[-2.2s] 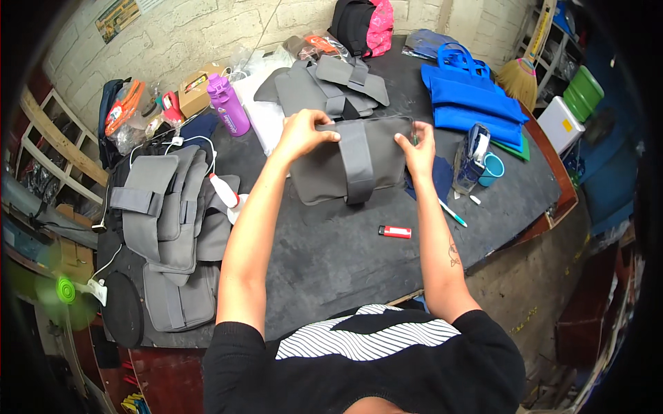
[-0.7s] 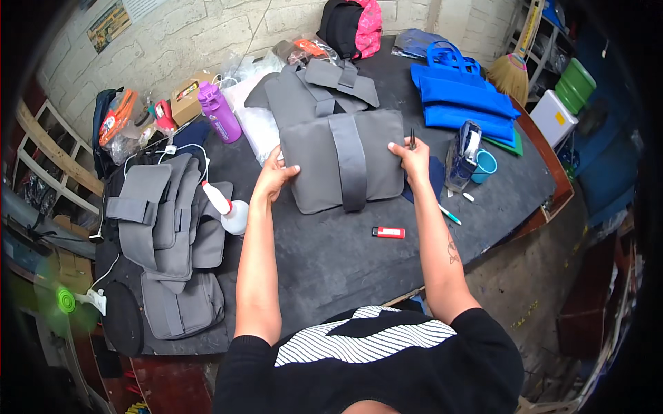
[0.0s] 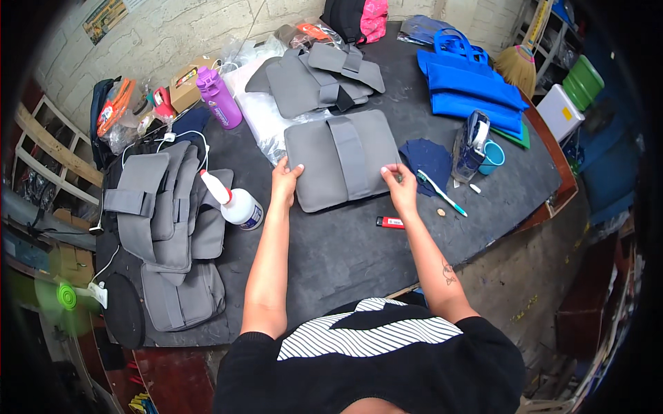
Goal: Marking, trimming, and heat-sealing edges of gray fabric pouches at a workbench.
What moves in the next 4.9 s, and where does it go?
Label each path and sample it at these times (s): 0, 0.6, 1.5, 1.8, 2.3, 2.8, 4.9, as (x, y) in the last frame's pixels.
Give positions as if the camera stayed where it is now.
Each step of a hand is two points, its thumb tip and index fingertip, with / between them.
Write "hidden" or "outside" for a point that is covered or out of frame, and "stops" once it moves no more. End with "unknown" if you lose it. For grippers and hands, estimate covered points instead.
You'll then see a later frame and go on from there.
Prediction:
gray fabric panel with strap and black pocket: (343, 160) (346, 162) (342, 164) (342, 167) (341, 166) (345, 168) (325, 171)
green thread snips: (397, 174) (373, 195) (399, 201) (408, 203) (408, 203) (408, 203) hidden
red lighter: (391, 223) (391, 223) hidden hidden (370, 177) hidden hidden
left hand: (301, 166)/(289, 154) (331, 164)/(308, 141) (357, 179)/(351, 146) (354, 180)/(350, 145) (354, 177)/(356, 147) (290, 173)/(287, 170) (376, 121)/(371, 120)
right hand: (383, 170)/(390, 167) (359, 198)/(367, 202) (378, 181)/(383, 173) (380, 151)/(387, 152) (362, 175)/(373, 172) (420, 185)/(431, 176) (422, 127)/(418, 130)

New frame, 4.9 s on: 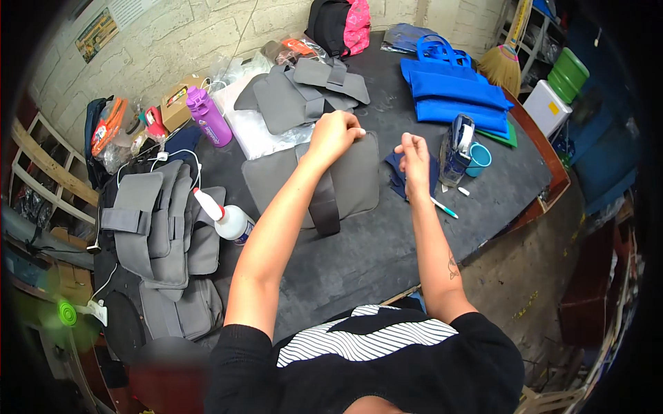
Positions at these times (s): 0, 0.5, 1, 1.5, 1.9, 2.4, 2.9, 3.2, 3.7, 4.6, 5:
gray fabric panel with strap and black pocket: (314, 184) (315, 187) (315, 186) (312, 184) (313, 184) (314, 185) (312, 185) (311, 185) (314, 185) (316, 185) (347, 177)
green thread snips: hidden (370, 146) (375, 147) (379, 148) (383, 148) (386, 144) (385, 149) (380, 145) (380, 151) (379, 161) (412, 166)
left hand: (361, 133)/(356, 132) (358, 120)/(353, 127) (364, 129)/(360, 130) (371, 138)/(370, 132) (369, 121)/(361, 123) (362, 114)/(359, 121) (365, 127)/(359, 129) (368, 125)/(363, 124) (360, 107)/(356, 120) (350, 131)/(345, 124) (283, 165)/(260, 147)
right hand: (407, 135)/(403, 139) (367, 148)/(377, 142) (387, 143)/(391, 139) (389, 150)/(392, 148) (381, 150)/(387, 145) (384, 141)/(389, 139) (376, 148)/(386, 140) (378, 145)/(387, 141) (382, 153)/(393, 142) (367, 162)/(374, 158) (402, 161)/(406, 158)

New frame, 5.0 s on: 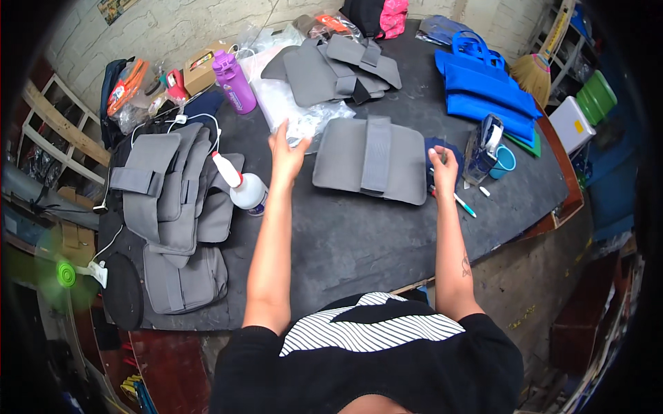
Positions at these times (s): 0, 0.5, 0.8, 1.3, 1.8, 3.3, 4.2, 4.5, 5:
gray fabric panel with strap and black pocket: (371, 159) (368, 156) (257, 107) (149, 165) (157, 128) (157, 128) (225, 99) (231, 99) (117, 87)
green thread snips: (439, 157) (426, 182) (437, 192) (433, 189) (430, 191) (429, 189) (406, 215) stops
left hand: (308, 139)/(286, 118) (327, 164)/(323, 160) (252, 149)/(246, 122) (145, 208)/(135, 202) (187, 119)/(179, 110) (328, 212)/(332, 202) (204, 77)/(208, 70) (231, 71)/(251, 51) (86, 124)/(89, 100)
right hand: (428, 151)/(432, 149) (418, 178)/(422, 176) (433, 183)/(432, 182) (427, 182)/(427, 184) (423, 183)/(422, 187) (421, 183)/(416, 185) (403, 214)/(406, 213) stops

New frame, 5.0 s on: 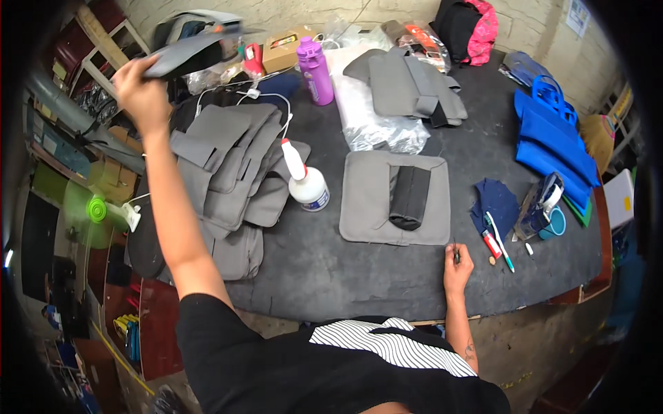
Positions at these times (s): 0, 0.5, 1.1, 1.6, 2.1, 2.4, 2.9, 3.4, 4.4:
gray fabric panel with strap and black pocket: (192, 50) (169, 211) (161, 236) (179, 221) (180, 233) (136, 195) (157, 160) (194, 139) (142, 172)
green thread snips: (456, 254) (448, 256) (443, 255) (438, 257) (430, 259) stops
stack of gray fabric panels: (233, 169) (233, 169) (233, 169) (233, 169) (220, 171) (225, 171) (228, 167) (229, 173) (185, 148)
left hand: (150, 78)/(158, 55) (165, 257)/(156, 252) (158, 274)/(148, 273) (181, 269)/(187, 264) (225, 248)/(197, 245) (157, 231)/(154, 225) (182, 187)/(179, 191) (238, 173)/(218, 167) (180, 180)/(162, 187)
right hand: (450, 248)/(452, 249) (446, 251)/(449, 251) (445, 253)/(448, 251) (424, 246)/(433, 233) (276, 220)/(288, 208) (277, 199)/(285, 191) (267, 196)/(279, 182) (251, 204)/(266, 184) (217, 161)/(209, 157)

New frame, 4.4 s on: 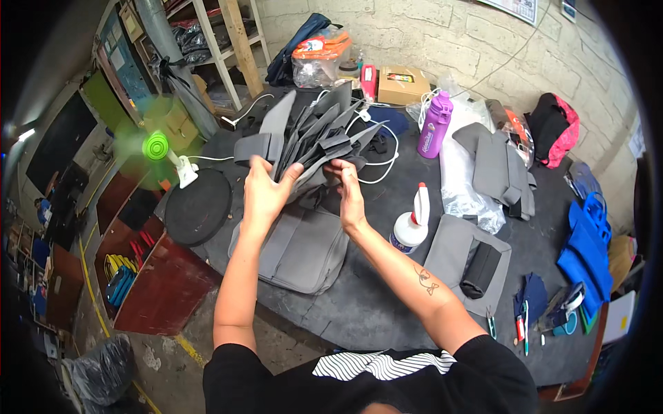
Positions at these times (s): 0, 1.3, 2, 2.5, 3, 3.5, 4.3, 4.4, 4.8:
green thread snips: (491, 326) (491, 326) hidden hidden hidden hidden (498, 326) (503, 321) (512, 321)
stack of gray fabric panels: (316, 140) (280, 119) (147, 339) (126, 288) (144, 224) hidden hidden hidden hidden
gray fabric pouch with strap: (293, 248) (293, 248) (280, 248) (287, 243) stops
left hand: (298, 170)/(267, 164) (262, 180)/(240, 168) (163, 374)/(162, 365) (134, 307)/(136, 303) (163, 239)/(165, 246) (199, 304)/(192, 305) (464, 261)/(466, 257) (461, 263)/(463, 260) (376, 248)/(368, 231)
right hand: (347, 171)/(332, 161) (370, 189)/(355, 180) (275, 287)/(266, 271) (267, 304)/(252, 275) (271, 307)/(253, 281) (252, 307)/(240, 282) (486, 333)/(493, 327) (494, 331)/(499, 328) (509, 329)/(512, 323)

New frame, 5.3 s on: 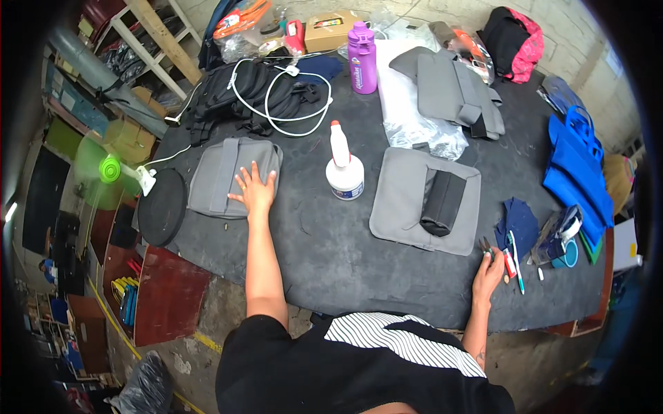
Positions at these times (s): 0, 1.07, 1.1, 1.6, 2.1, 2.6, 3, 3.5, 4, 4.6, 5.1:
green thread snips: (487, 249) (486, 250) (487, 251) (490, 253) (491, 255) (493, 254) (501, 257) (484, 257) (485, 254) (487, 223) (490, 216)
gray fabric panel with strap and black pocket: (426, 201) (426, 201) (426, 201) (426, 201) (426, 201) (426, 201) (431, 203) (432, 213) (417, 243) (423, 214) (428, 199)
gray fabric pouch with strap: (234, 178) (224, 85) (225, 83) stops
white spray bottle with red nozzle: (344, 170) (344, 170) (344, 170) (344, 168) (331, 104) (340, 86) (349, 89) stops
left hand: (275, 174)/(252, 164) (262, 81)/(242, 75) (263, 81)/(242, 74) (336, 177)/(323, 138) (340, 102)/(323, 89) (346, 89)/(312, 83) (388, 181)/(378, 159) (451, 195)/(452, 181) (435, 215)/(427, 198) (404, 201)/(403, 175) (459, 212)/(473, 201)
right hand: (488, 254)/(492, 250) (484, 258)/(492, 253) (484, 259)/(492, 253) (483, 254)/(493, 250) (484, 257)/(493, 253) (484, 259)/(492, 256) (490, 255)/(496, 251) (471, 255)/(467, 255) (467, 252)/(468, 254) (462, 225)/(473, 219) (459, 214)/(471, 206)

